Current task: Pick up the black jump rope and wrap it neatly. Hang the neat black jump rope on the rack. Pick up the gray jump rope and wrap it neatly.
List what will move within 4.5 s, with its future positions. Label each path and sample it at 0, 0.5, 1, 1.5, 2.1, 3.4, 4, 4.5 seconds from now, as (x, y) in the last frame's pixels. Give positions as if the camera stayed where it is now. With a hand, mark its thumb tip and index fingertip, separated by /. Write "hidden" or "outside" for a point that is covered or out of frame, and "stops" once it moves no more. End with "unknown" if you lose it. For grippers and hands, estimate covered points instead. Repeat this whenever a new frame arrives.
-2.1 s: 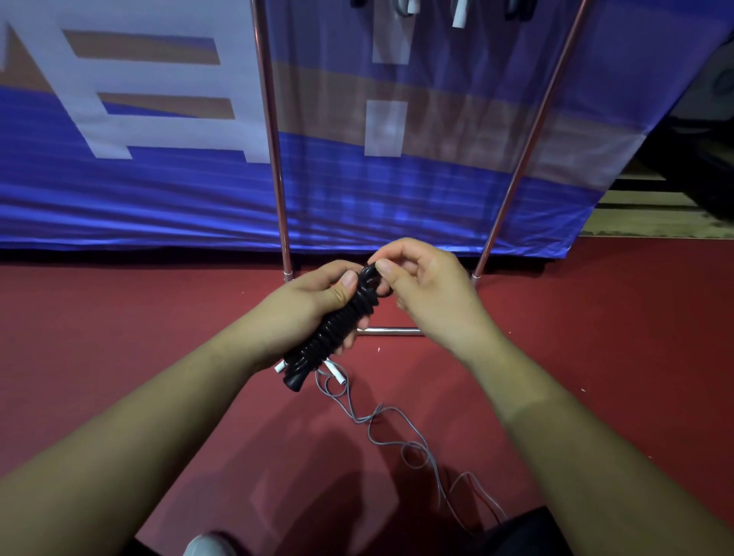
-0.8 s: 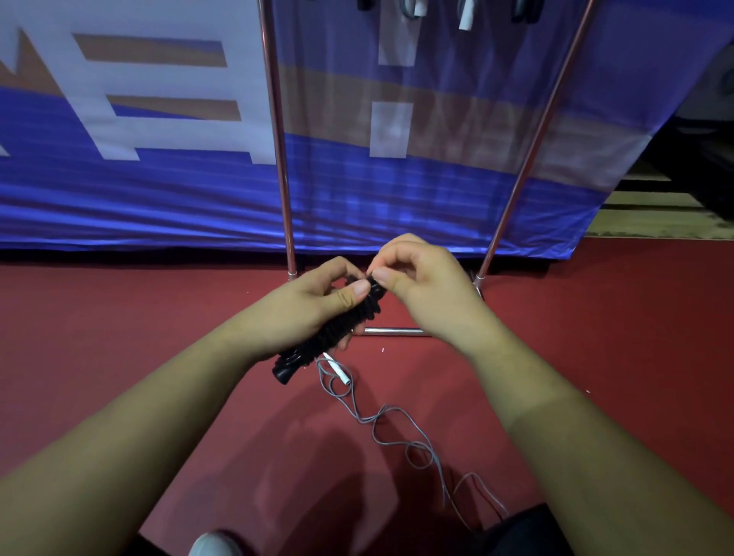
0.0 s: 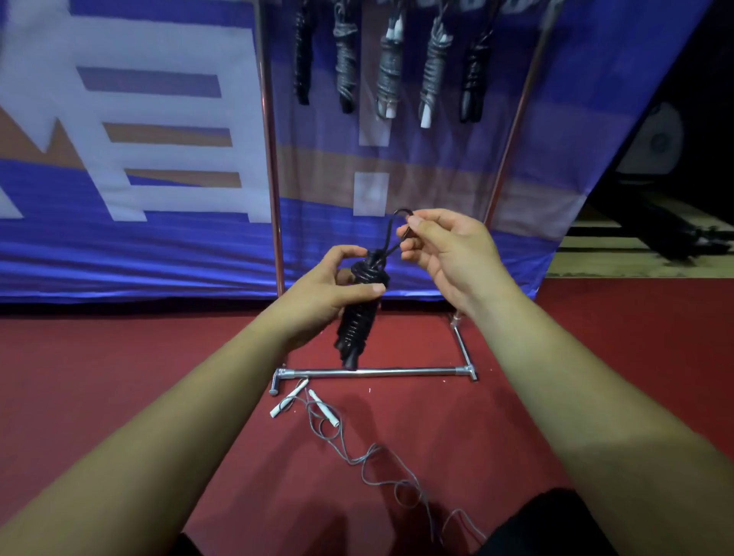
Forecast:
black jump rope: (360, 312) (418, 181) (485, 121) (498, 113) (511, 100) stops
gray jump rope with white handles: (361, 456) (361, 456) (361, 456) (361, 456) (361, 456) (361, 456) (346, 379) (348, 452)
left hand: (386, 292)/(372, 260) (465, 114)/(441, 97) (524, 46)/(500, 45) (535, 49)/(503, 64) (491, 115)/(484, 113) (321, 458)/(342, 441) (335, 405)/(335, 404) (331, 386)/(325, 392)
right hand: (408, 223)/(408, 223) (502, 23)/(501, 20) outside (550, 6)/(549, 1) (497, 111)/(510, 116) (356, 474)/(358, 453) (376, 430)/(376, 427) (369, 334)/(366, 346)

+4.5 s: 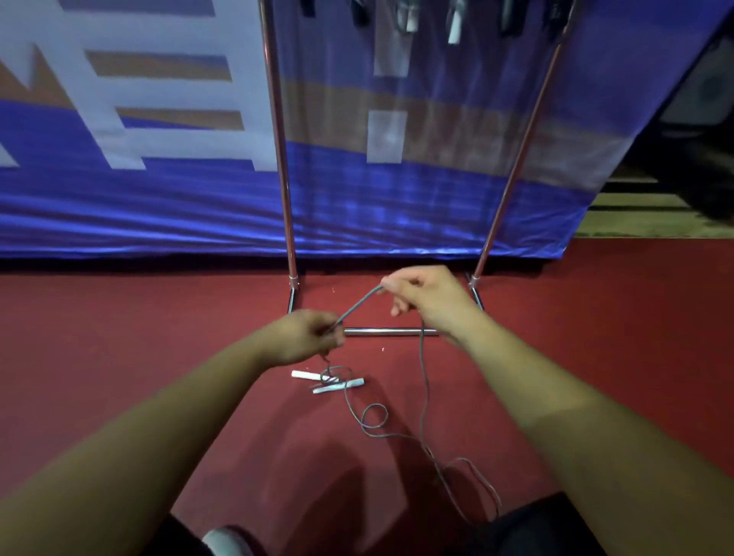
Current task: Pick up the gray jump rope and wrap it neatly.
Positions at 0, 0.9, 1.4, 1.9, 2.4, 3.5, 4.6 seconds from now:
gray jump rope with white handles: (365, 390) (376, 413) (377, 401) (366, 409) (370, 406) (360, 396) (356, 397)
left hand: (343, 338)/(337, 344) (350, 359)/(341, 367) (358, 301)/(351, 307) (331, 359)/(325, 345) (313, 277)/(321, 280) (281, 277)/(284, 268) (323, 294)/(335, 293)
right hand: (384, 282)/(381, 294) (403, 257)/(394, 267) (372, 335)/(369, 304) (421, 250)/(410, 260) (445, 310)/(442, 316) (415, 315)/(417, 312) (371, 326)/(369, 328)

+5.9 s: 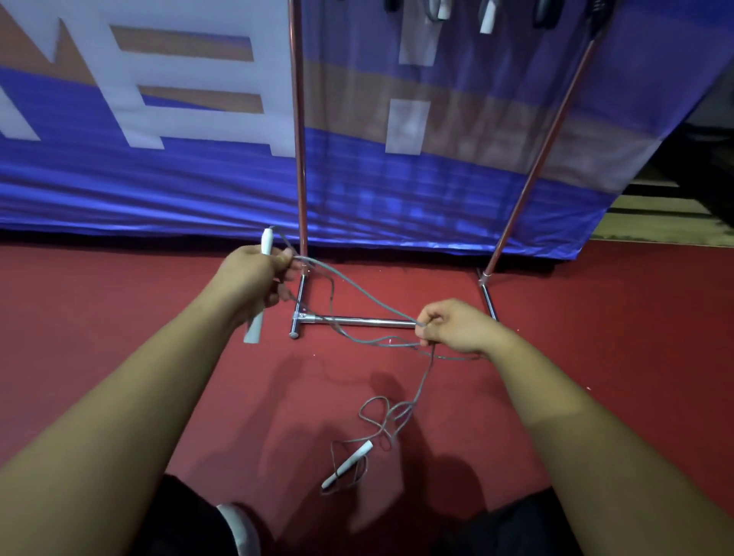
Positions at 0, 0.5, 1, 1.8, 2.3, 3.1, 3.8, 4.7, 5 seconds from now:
gray jump rope with white handles: (356, 344) (348, 374) (330, 362) (336, 361) (350, 339) (334, 341) (345, 345) (329, 347) (326, 343)
left hand: (291, 254)/(296, 265) (365, 298)/(368, 320) (302, 274)/(310, 275) (311, 263)/(325, 253) (325, 254)/(329, 272) (319, 248)/(319, 261) (338, 253)/(337, 270) (317, 258)/(318, 277) (297, 239)/(301, 256)
right hand: (420, 332)/(419, 335) (367, 305)/(366, 315) (416, 318)/(414, 324) (392, 310)/(395, 315) (422, 327)/(416, 329) (419, 340)/(424, 343) (404, 346)/(404, 340) (394, 283)/(381, 271) (401, 324)/(404, 330)

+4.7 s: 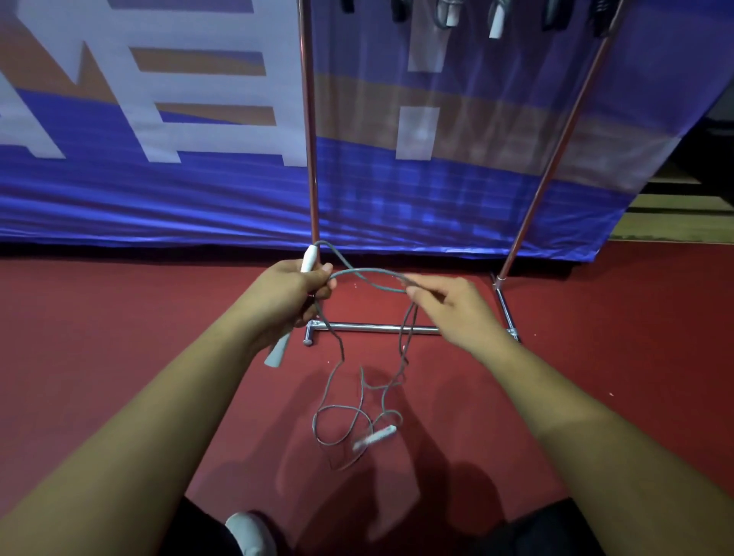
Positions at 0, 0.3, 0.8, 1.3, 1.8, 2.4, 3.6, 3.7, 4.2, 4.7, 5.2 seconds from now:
gray jump rope with white handles: (344, 355) (341, 351) (350, 373) (345, 377) (374, 369) (340, 375) (382, 328) (390, 326) (395, 321) (389, 305) (325, 243)
left hand: (331, 267)/(332, 286) (311, 248)/(315, 265) (360, 290)/(373, 283) (322, 263)/(334, 264) (376, 287)/(373, 310) (351, 304)/(355, 315) (389, 340)/(417, 320) (393, 341)/(422, 309) (399, 355)/(414, 332) (400, 330)/(406, 335) (348, 251)/(337, 254)
right hand: (408, 290)/(395, 278) (416, 331)/(419, 337) (387, 344)/(392, 349) (427, 362)/(434, 367) (412, 345)/(412, 351) (409, 340)/(412, 349) (434, 270)/(438, 274) (437, 277)/(426, 272) (435, 270)/(444, 270) (433, 261)/(418, 260) (399, 284)/(393, 295)

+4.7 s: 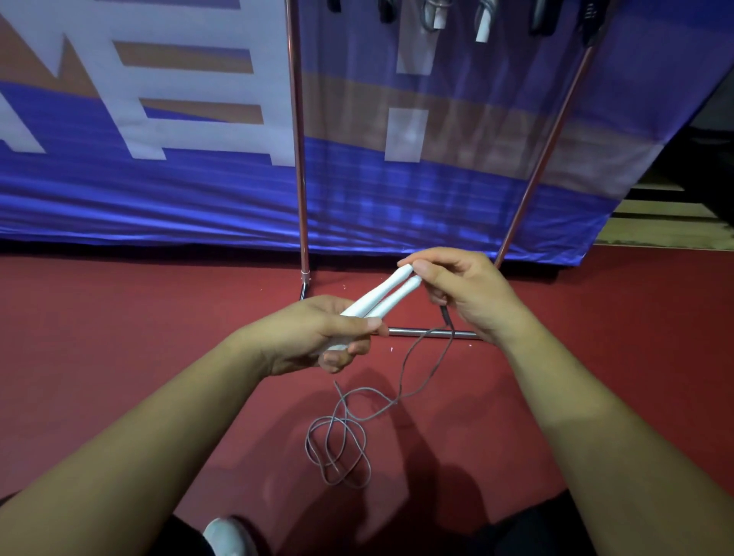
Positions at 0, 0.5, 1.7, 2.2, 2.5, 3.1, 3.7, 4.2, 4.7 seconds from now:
gray jump rope with white handles: (369, 307) (305, 244) (258, 234) (311, 261) (354, 277) (371, 333) (300, 241) (325, 287) (378, 333)
left hand: (380, 333)/(387, 338) (328, 252)/(317, 256) (284, 219)/(287, 223) (330, 276)/(326, 275) (373, 286)/(372, 295) (369, 359)/(368, 339) (311, 254)/(303, 255) (343, 313)/(325, 298) (365, 356)/(364, 348)
right hand: (414, 263)/(399, 262) (381, 286)/(375, 297) (324, 335)/(311, 350) (382, 294)/(384, 311) (416, 261)/(421, 270) (413, 276)/(414, 282) (396, 298)/(394, 317) (391, 288)/(399, 308) (408, 280)/(418, 281)

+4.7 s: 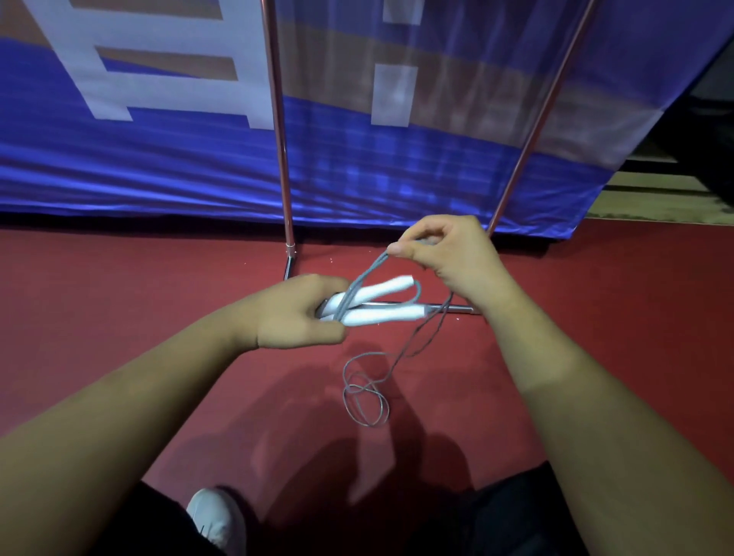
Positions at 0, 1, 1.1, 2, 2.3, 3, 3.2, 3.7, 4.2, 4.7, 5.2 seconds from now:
gray jump rope with white handles: (356, 306) (280, 206) (279, 216) (351, 312) (340, 241) (304, 214) (305, 220) (340, 298) (380, 338) (355, 233) (298, 217)
left hand: (341, 330)/(340, 322) (267, 227)/(270, 208) (266, 233)/(261, 218) (341, 333)/(331, 314) (337, 266)/(347, 230) (297, 220)/(290, 223) (306, 230)/(296, 233) (345, 312)/(326, 298) (376, 359)/(377, 344) (354, 244)/(374, 217) (306, 229)/(303, 228)
right hand: (389, 249)/(400, 251) (378, 262)/(380, 264) (378, 272)/(380, 263) (372, 262)/(380, 256) (373, 258)/(370, 280) (379, 274)/(389, 272) (380, 279)/(382, 294) (386, 310)/(392, 311) (422, 277)/(433, 269) (413, 256)/(411, 282) (388, 272)/(403, 279)

